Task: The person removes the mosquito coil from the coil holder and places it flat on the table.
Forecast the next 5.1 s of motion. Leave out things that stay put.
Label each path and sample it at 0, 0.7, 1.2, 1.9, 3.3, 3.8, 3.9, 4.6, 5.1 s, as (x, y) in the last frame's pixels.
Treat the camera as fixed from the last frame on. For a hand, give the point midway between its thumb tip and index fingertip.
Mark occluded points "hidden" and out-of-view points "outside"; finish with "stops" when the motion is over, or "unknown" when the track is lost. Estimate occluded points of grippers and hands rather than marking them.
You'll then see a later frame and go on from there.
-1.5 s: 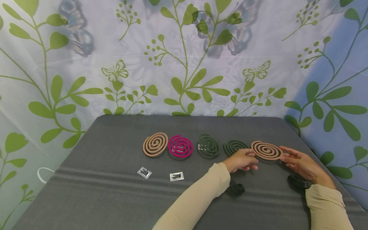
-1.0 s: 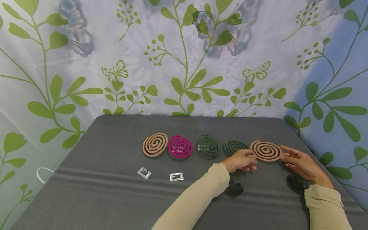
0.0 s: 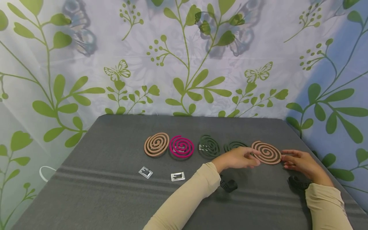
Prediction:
left hand: (263, 159) (252, 155) (238, 150) (214, 138) (200, 144) (202, 143) (202, 143) (205, 143) (205, 141)
right hand: (287, 156) (279, 149) (267, 145) (250, 145) (225, 151) (223, 149) stops

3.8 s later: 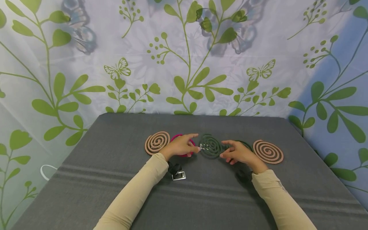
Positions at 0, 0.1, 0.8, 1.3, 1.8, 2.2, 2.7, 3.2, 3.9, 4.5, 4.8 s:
dark green mosquito coil: (210, 146) (210, 146) (210, 145) (210, 143) (210, 137) (209, 135) (209, 139) (208, 150) (207, 161) (206, 167) (205, 170)
left hand: (203, 142) (203, 142) (206, 142) (206, 140) (205, 136) (204, 134) (202, 139) (201, 151) (200, 161) (200, 167) (199, 170)
right hand: (224, 149) (224, 149) (223, 149) (223, 147) (223, 141) (222, 139) (224, 143) (222, 151) (221, 160) (219, 166) (218, 169)

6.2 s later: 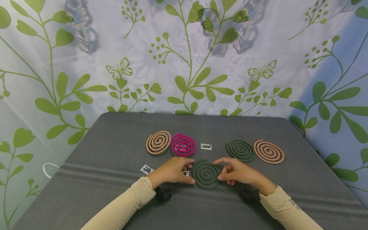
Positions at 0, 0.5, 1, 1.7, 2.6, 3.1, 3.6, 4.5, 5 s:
left hand: (196, 172) (195, 167) (189, 157) (181, 141) (177, 141) stops
right hand: (218, 171) (218, 167) (215, 161) (209, 151) (200, 146) (195, 146) (194, 147) (194, 143) (195, 143)

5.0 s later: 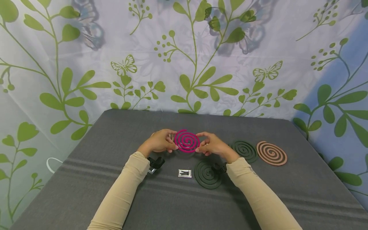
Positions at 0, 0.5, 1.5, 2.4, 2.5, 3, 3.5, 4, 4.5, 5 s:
pink mosquito coil: (187, 141) (187, 142) (197, 141) (214, 149) (216, 150) (222, 156) (229, 162) (236, 168) (239, 171) (239, 173)
left hand: (180, 140) (180, 141) (190, 139) (207, 146) (208, 148) (215, 154) (223, 160) (229, 166) (231, 170) (230, 172)
right hand: (199, 143) (199, 143) (209, 142) (227, 149) (229, 151) (236, 156) (243, 160) (248, 165) (250, 168) (249, 169)

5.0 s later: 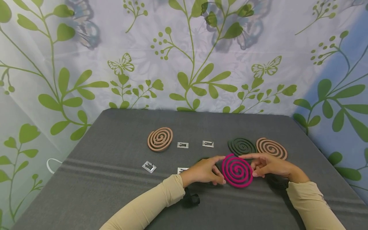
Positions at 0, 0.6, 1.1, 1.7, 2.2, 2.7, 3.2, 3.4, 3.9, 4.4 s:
left hand: (229, 170) (229, 172) (229, 172) (231, 176) (226, 171) (218, 165) (206, 156) (201, 151) (190, 141) (176, 131)
right hand: (249, 167) (249, 167) (249, 167) (252, 164) (249, 160) (243, 153) (238, 152) (236, 152) (225, 148) (214, 147)

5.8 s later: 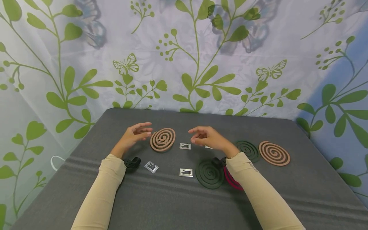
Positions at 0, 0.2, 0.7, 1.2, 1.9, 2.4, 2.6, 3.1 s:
left hand: (153, 129) (152, 130) (151, 132) (152, 136) (153, 139) stops
right hand: (193, 137) (192, 136) (189, 134) (184, 134) (178, 136) stops

